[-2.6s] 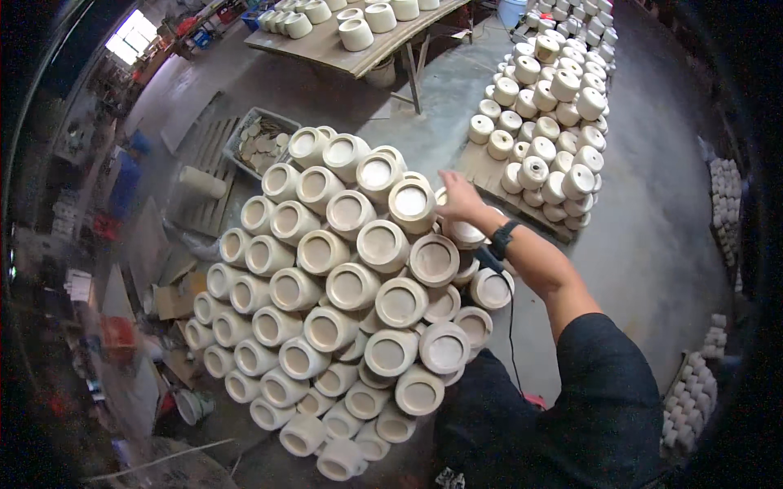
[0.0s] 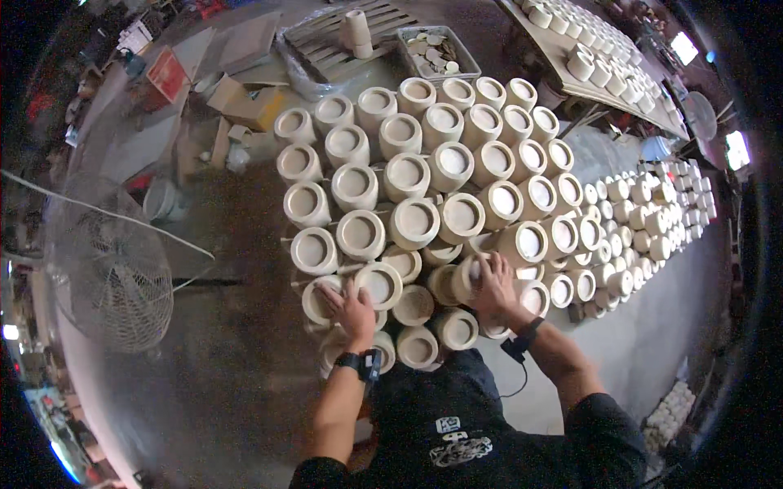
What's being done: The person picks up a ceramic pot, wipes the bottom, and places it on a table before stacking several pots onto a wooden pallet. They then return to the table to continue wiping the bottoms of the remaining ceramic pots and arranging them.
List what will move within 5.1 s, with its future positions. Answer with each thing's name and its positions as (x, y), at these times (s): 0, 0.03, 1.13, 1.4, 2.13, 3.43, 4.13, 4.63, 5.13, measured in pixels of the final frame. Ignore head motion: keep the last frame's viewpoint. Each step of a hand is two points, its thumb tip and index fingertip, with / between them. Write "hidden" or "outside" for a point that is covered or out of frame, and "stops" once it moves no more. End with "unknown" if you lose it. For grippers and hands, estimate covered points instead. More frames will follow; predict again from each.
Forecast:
cream ceramic pot: (472, 280) (465, 279) (420, 269) (411, 274) (406, 273) (430, 265) stops
cream ceramic pot: (530, 300) (530, 300) (514, 299) (490, 283) (464, 265) (476, 252) stops
cream ceramic pot: (525, 243) (525, 243) (525, 243) (525, 243) (525, 243) (513, 247) (542, 239) (552, 238) (552, 238)
cream ceramic pot: (560, 236) (560, 236) (560, 236) (560, 236) (560, 236) (560, 236) (560, 236) (577, 232) (569, 231)
left hand: (362, 290)/(349, 279) (362, 289)/(349, 278) (440, 293)/(429, 247) (433, 295)/(420, 256) (425, 303)/(411, 264) (387, 394)/(373, 381) (435, 400)/(426, 402) (450, 389)/(441, 392) (459, 385)/(450, 389)
right hand: (475, 287)/(480, 252) (470, 289)/(474, 253) (507, 324)/(536, 281) (484, 311)/(504, 261) (461, 309)/(473, 267) (492, 263)/(512, 228) (521, 267)/(533, 223) (560, 248)/(574, 213) (551, 248)/(566, 212)

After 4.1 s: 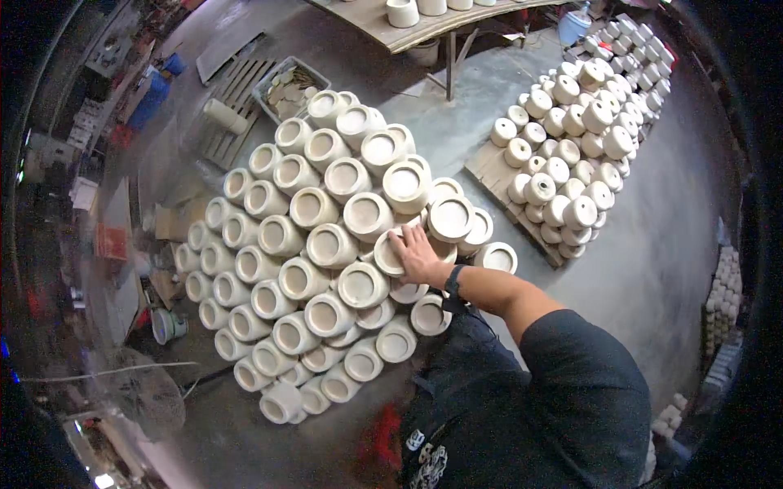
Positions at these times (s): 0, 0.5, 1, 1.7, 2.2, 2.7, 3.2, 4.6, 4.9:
cream ceramic pot: (450, 220) (444, 219) (435, 223) (434, 223) (443, 223) (443, 223) (443, 223) hidden hidden
left hand: (397, 416)/(392, 418) (403, 404)/(399, 407) (411, 398)/(408, 403) (406, 381)/(403, 386) (405, 383)/(403, 388) (416, 376)/(413, 380) (480, 333)/(475, 334) (630, 217)/(622, 219) (638, 210)/(635, 213)
right hand: (402, 281)/(392, 233) (439, 241)/(450, 187) (431, 245)/(438, 193) (427, 247)/(436, 195) (518, 307)/(525, 304) (563, 352)/(568, 352) (595, 365)/(594, 365) (656, 316)/(653, 323) (688, 241)/(686, 247)

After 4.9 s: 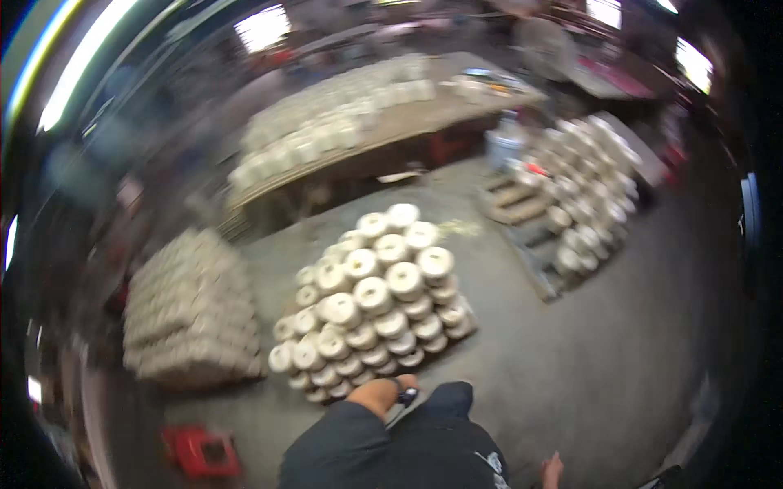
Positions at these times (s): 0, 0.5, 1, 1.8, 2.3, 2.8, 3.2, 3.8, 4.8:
cream ceramic pot: hidden (326, 137) (326, 137) (326, 137) (326, 137) (324, 139) (320, 138) (320, 150) (324, 162)
cream ceramic pot: hidden (320, 126) (320, 126) (320, 126) (320, 126) (320, 126) (317, 125) (318, 135) (320, 143)
pinkish ceramic pot: hidden (341, 121) (341, 121) (341, 121) (341, 121) (341, 121) (341, 121) (341, 121) (342, 139)
cream ceramic pot: hidden (399, 89) (399, 89) (399, 89) (399, 93) (400, 92) (384, 88) (373, 91) (373, 88)
left hand: (410, 393)/(407, 395) (485, 316)/(482, 320) (485, 219)/(481, 221) (410, 175)/(405, 179) (358, 172)/(355, 179) (328, 155)/(318, 164) (331, 147)/(310, 157) (327, 161)/(321, 161) (335, 159)/(332, 162)
right hand: (559, 440)/(550, 447) (583, 328)/(585, 330) (569, 241)/(571, 247) (483, 168)/(489, 172) (397, 102)/(403, 97) (390, 110)/(398, 107) (391, 111)/(386, 111) (386, 113)/(369, 111) (388, 113)/(377, 110)

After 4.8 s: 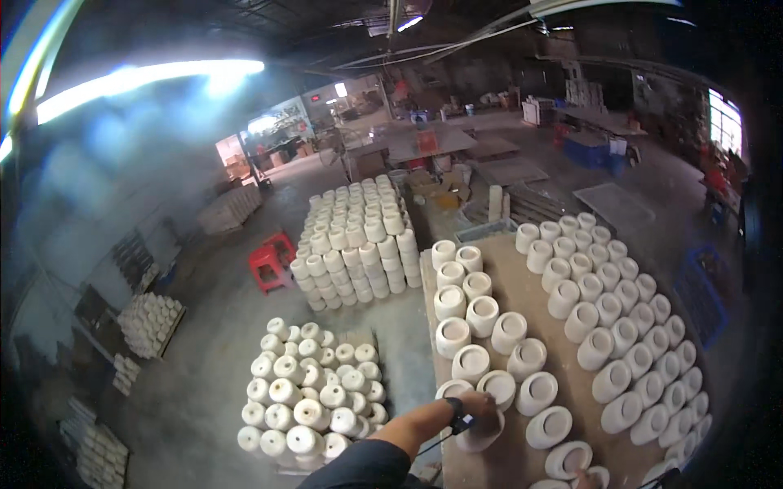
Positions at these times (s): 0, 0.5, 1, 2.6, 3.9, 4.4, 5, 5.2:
cream ceramic pot: (495, 390) (495, 394) (500, 403) (503, 400) (504, 402) (501, 407) (498, 408) (495, 416)
pinkish ceramic pot: (480, 428) (473, 427) (474, 436) (477, 439) (470, 434) (466, 440) (465, 443) (460, 448)
cream ceramic pot: (594, 479) (595, 479) outside hidden outside outside stops
cream ceramic pot: (569, 462) (577, 452) (571, 463) (577, 487) (570, 481) outside (561, 486) outside
left hand: (487, 411)/(490, 406) (469, 415)/(471, 404) (466, 426)/(478, 408) (493, 426)/(502, 413) (474, 431)/(481, 429) (478, 430)/(482, 426) (479, 427)/(491, 417) (477, 430)/(488, 419)
right hand: outside/(583, 473) outside/(578, 468) outside/(571, 479) outside outside outside outside outside

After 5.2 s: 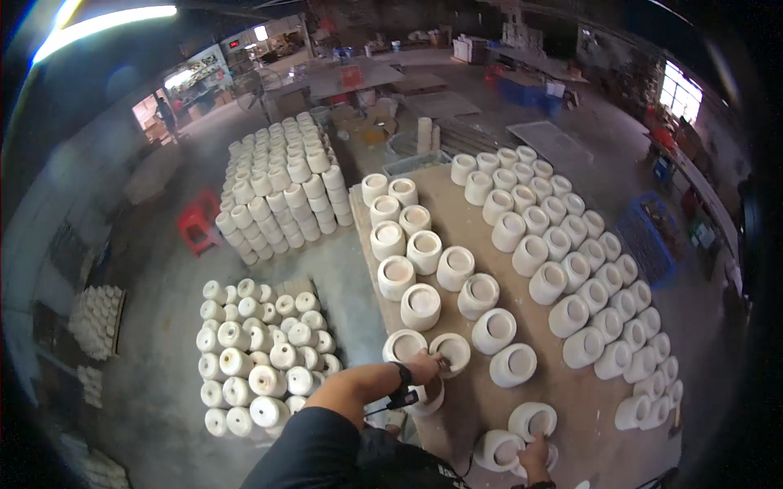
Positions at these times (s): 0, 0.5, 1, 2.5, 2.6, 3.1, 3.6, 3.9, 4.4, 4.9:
cream ceramic pot: (405, 351) (374, 362) (292, 411) (147, 482) (134, 465) (102, 388) (115, 290) (136, 241) (174, 190) (216, 165)
cream ceramic pot: (449, 355) (421, 373) (347, 406) (161, 463) (147, 447) (118, 378) (133, 283) (154, 239) (192, 192) (232, 173)
pinkish ceramic pot: (422, 394) (387, 413) (328, 453) (178, 484) (163, 468) (127, 402) (131, 308) (146, 260) (179, 208) (216, 185)
cream ceramic pot: (542, 456) (533, 457) (545, 433) (202, 362) (204, 360) (203, 355) (197, 303) (199, 284) (212, 235) (241, 188)
cream ceramic pot: (498, 450) (491, 454) (492, 464) (201, 404) (198, 398) (180, 377) (173, 313) (177, 285) (191, 233) (229, 182)
cream ceramic pot: (532, 423) (524, 419) (503, 419) (196, 377) (196, 369) (191, 348) (191, 291) (198, 267) (215, 220) (252, 171)
left hand: (433, 369)/(442, 356) (387, 392)/(400, 387) (324, 435)/(328, 432) (163, 484)/(168, 479) (151, 467)/(155, 461) (115, 397)/(120, 396) (125, 299)/(131, 296) (143, 250)/(148, 249) (180, 199)/(185, 197) (218, 176)/(222, 176)
right hand: (517, 451)/(533, 435) (514, 456)/(527, 434) (511, 453)/(512, 434) (196, 389)/(194, 379) (191, 375)/(194, 375) (184, 367)/(186, 353) (179, 306)/(184, 296) (182, 280)/(190, 273) (196, 228)/(206, 224) (232, 177)/(242, 173)

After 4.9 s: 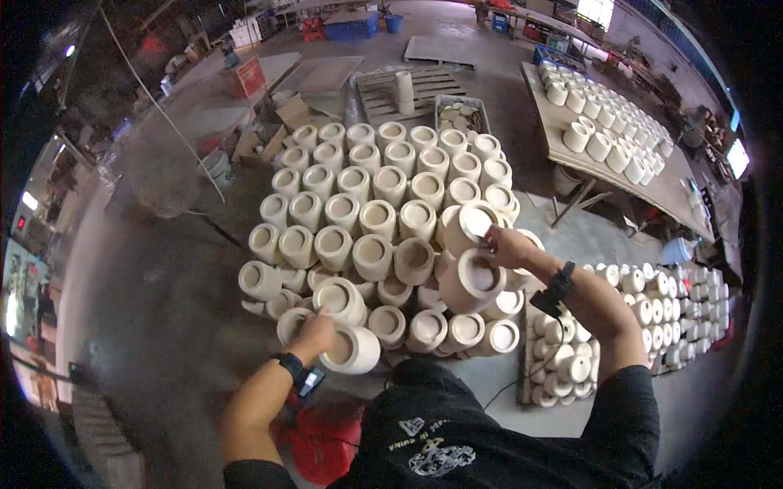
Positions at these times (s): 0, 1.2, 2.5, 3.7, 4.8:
cream ceramic pot: (297, 328) (310, 311) (296, 287) stops
pinkish ceramic pot: (349, 348) (361, 342) (365, 342) (387, 319) (381, 311)
cream ceramic pot: (522, 251) (488, 224) stops
cream ceramic pot: (472, 280) (440, 243) stops
cream ceramic pot: (471, 229) (445, 204) stops
left hand: (328, 334)/(331, 327) (347, 334)/(346, 319) (305, 310)/(319, 301) (332, 321)/(343, 285) (303, 311)/(316, 283)
right hand: (482, 262)/(488, 239) (367, 348)/(380, 329) (369, 346)/(383, 335) (388, 328)/(400, 323) (379, 313)/(391, 314)

